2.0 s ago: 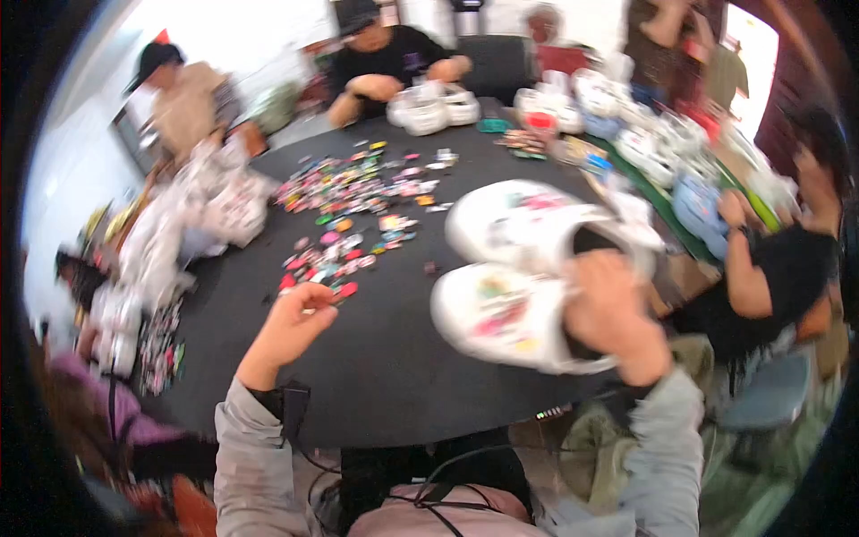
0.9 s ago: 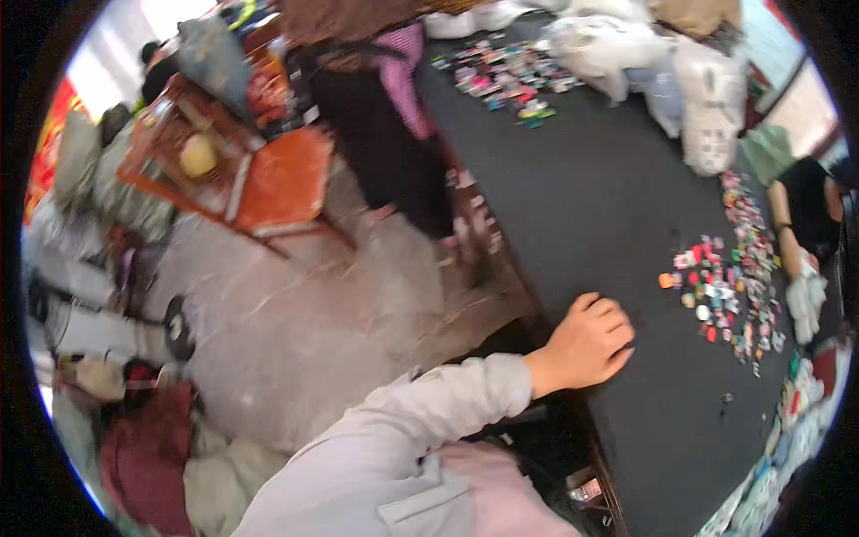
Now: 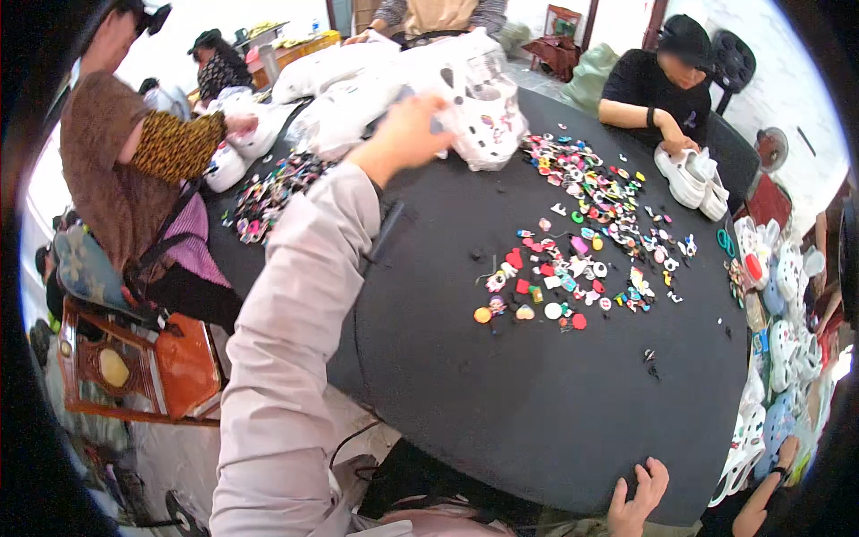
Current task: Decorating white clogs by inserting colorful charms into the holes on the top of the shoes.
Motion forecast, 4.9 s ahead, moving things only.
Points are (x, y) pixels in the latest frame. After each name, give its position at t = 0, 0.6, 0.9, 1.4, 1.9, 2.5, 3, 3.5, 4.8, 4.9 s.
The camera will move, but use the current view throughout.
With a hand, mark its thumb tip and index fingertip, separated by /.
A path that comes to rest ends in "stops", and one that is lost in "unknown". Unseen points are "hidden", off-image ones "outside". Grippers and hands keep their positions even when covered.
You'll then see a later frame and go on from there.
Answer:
pair of white clogs with blue and yellow charms: (483, 114) (471, 121) (446, 152) (576, 369) (568, 407) (550, 390) (563, 393) (600, 401) (607, 438) (623, 446)
clear plastic bag with barcode: (479, 105) (467, 115) (445, 149) (573, 365) (561, 410) (553, 394) (564, 396) (543, 348) (477, 313) (444, 264)
left hand: (452, 139)/(441, 106) (433, 99)/(420, 89) (428, 58)/(426, 50) (585, 268)/(616, 271) (548, 336)/(554, 312) (494, 320)/(492, 332) (513, 316)/(512, 327) (467, 236)/(471, 247) (436, 230)/(465, 223) (370, 197)/(403, 188)
right hand: (626, 479)/(642, 467) (620, 491)/(636, 478) (622, 483)/(637, 473) (618, 482)/(635, 474) (620, 470)/(648, 453) (605, 471)/(624, 445) (609, 447)/(615, 440) (637, 468)/(649, 458) (637, 486)/(649, 477) (645, 482)/(657, 474)

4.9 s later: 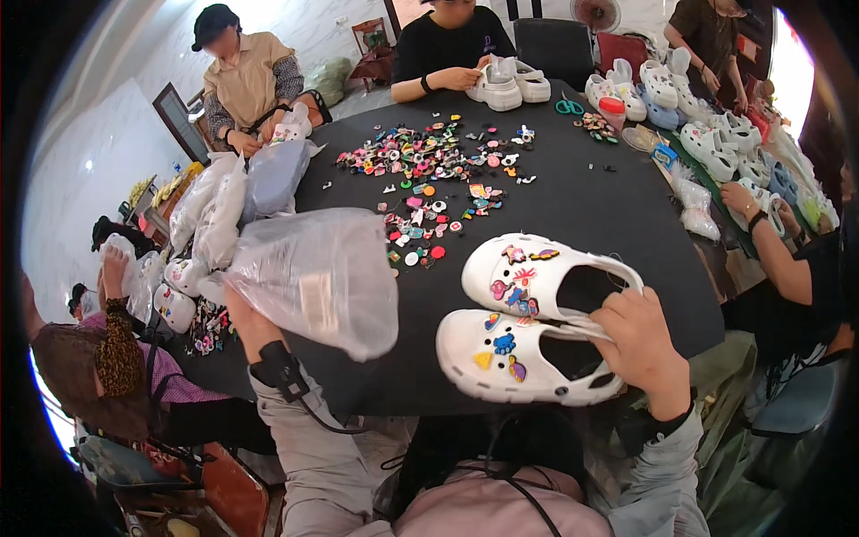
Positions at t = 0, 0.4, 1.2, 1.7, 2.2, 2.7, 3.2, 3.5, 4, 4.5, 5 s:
pair of white clogs with blue and yellow charms: (540, 320) (536, 307) (536, 307) (536, 307) (536, 307) (534, 301) (528, 302) (520, 299) (528, 300) stops
clear plastic bag with barcode: (315, 279) (284, 255) (436, 391) (471, 348) (604, 308) (546, 342) (542, 330) (547, 327) (554, 322) (562, 317) (557, 315)
left hand: (238, 264)/(258, 248) (267, 297)/(294, 236) (438, 393)/(432, 372) (468, 342)/(447, 326) (480, 332)/(496, 251) (460, 357)/(460, 295) (463, 356)/(463, 294) (464, 356)/(464, 298) (461, 353)/(459, 295) stops
right hand: (593, 336)/(594, 321) (556, 384)/(610, 242) (494, 369)/(491, 353) (506, 365)/(503, 347) (632, 323)/(626, 302) (579, 337)/(570, 329) (558, 298)/(529, 272) (537, 293)/(514, 267) (560, 341)/(555, 312) (590, 318)/(593, 306) (551, 323)/(558, 324)

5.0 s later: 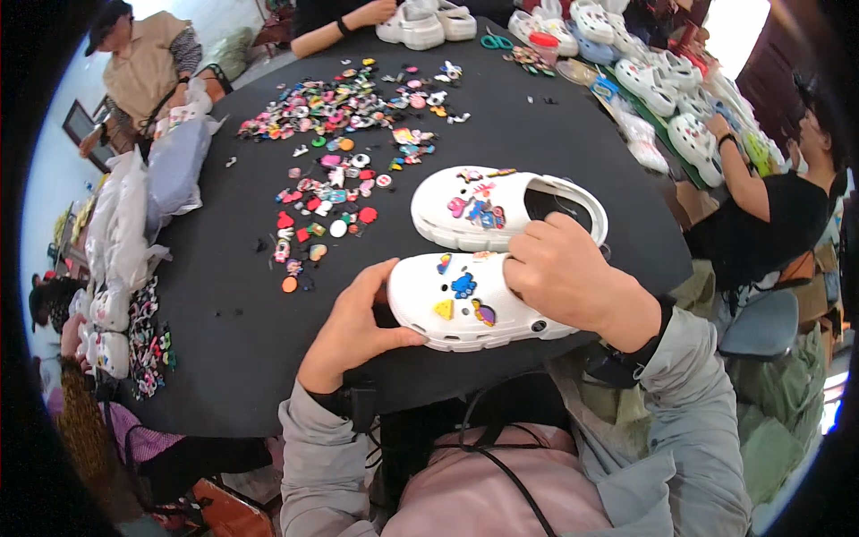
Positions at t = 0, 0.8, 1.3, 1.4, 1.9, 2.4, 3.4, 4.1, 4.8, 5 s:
round pink charm: hidden hidden (332, 132) (329, 128) (430, 289) (449, 287) (448, 281) (448, 284) stops
left hand: (422, 339)/(401, 264) (331, 141)/(335, 123) (333, 135)/(327, 129) (332, 131)/(326, 127) (430, 288)/(430, 279) (442, 294)/(450, 280) (438, 297)/(447, 245) (453, 325)/(478, 273) (443, 292)/(464, 240) (442, 288)/(446, 247)
right hand: (522, 281)/(531, 281) (523, 319)/(526, 256) (527, 316)/(530, 256) (531, 308)/(531, 253) (530, 278)/(531, 247) (530, 277)/(530, 249) (527, 281)/(530, 251) (524, 286)/(527, 251) (526, 277)/(529, 248) (527, 278)/(529, 249)

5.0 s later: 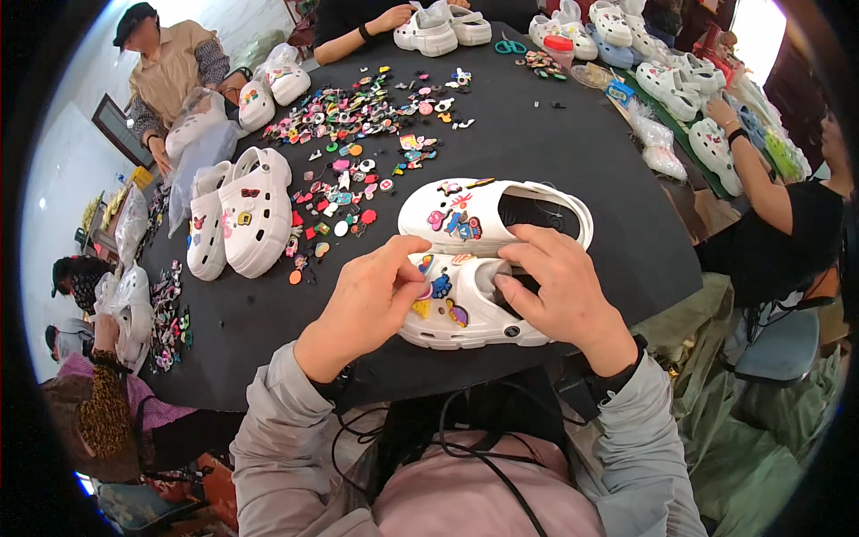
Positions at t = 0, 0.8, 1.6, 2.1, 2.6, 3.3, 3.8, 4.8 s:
pair of white clogs with blue and yellow charms: (483, 262) (558, 197) (686, 183) (714, 142) stops
round pink charm: (424, 289) (498, 209) hidden hidden hidden hidden hidden hidden
pair of white clogs with flower and sunglasses charms: (240, 215) (240, 215) (240, 215) (243, 222) (247, 219) (235, 204) (512, 260) (505, 265)
left hand: (423, 288)/(427, 249) (369, 259)/(363, 240) (412, 281)/(407, 263) (245, 191)/(221, 182) (247, 195)/(228, 191) (238, 229)/(215, 212) (501, 320)/(522, 276) (394, 169)/(389, 161)
right hand: (506, 283)/(510, 254) (606, 221)/(608, 215) (716, 189)/(716, 173) (721, 230)/(720, 209) (598, 288)/(604, 275) (597, 282)/(602, 274) (555, 298)/(565, 238) (542, 283)/(542, 250)

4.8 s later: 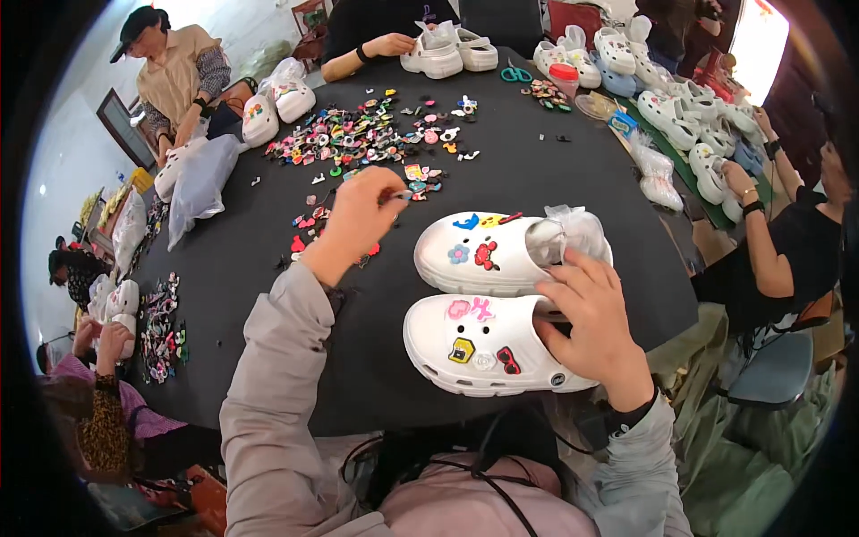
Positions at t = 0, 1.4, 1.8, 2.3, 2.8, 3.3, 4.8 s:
pair of white clogs with flower and sunglasses charms: (507, 302) (504, 301) (505, 301) (510, 299) (512, 298) (514, 299) (693, 215)
small yellow and pink charm: (403, 195) (462, 323) (464, 317) (461, 318) hidden hidden (397, 284)
left hand: (399, 200)/(394, 192) (442, 364)/(469, 337) (452, 356)/(480, 318) (462, 341)/(471, 326) (425, 293)/(425, 280) (392, 274)/(388, 268) (395, 291)/(390, 280)
right hand: (543, 322)/(545, 291) (541, 323)/(546, 293) (541, 325)/(545, 295) (546, 319)/(548, 291) (558, 313)/(553, 293) (557, 316)/(547, 294) (711, 224)/(714, 224)

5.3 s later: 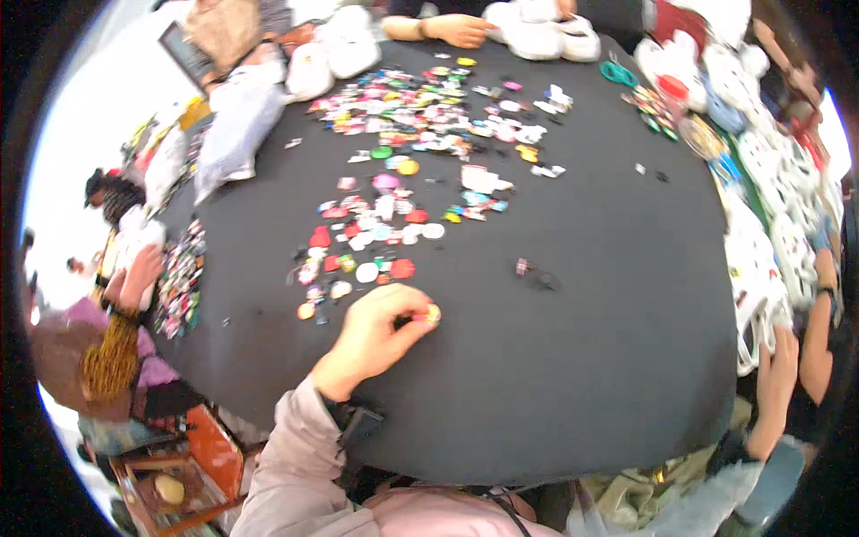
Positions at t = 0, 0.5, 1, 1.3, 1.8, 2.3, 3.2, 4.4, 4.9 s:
small yellow and pink charm: (431, 314) (357, 247) hidden hidden hidden hidden hidden hidden hidden
white fabric bag: (239, 134) (239, 134) (239, 134) (239, 136) (215, 144) (206, 195) (420, 333) (363, 323) (254, 296)
pair of light blue clogs: hidden hidden hidden hidden hidden hidden (419, 338) (397, 356) (498, 347)
left hand: (433, 320)/(428, 309) (360, 255)/(365, 261) (265, 161)/(275, 168) (251, 158)/(264, 162) (137, 125)/(147, 120) unknown
right hand: (768, 350)/(778, 328) (582, 435)/(587, 414) (544, 435)/(553, 419) (549, 437)/(557, 423) (546, 434)/(554, 422) (547, 426)/(549, 412) (543, 411)/(545, 393) (513, 408)/(506, 384) (585, 393)/(589, 376)

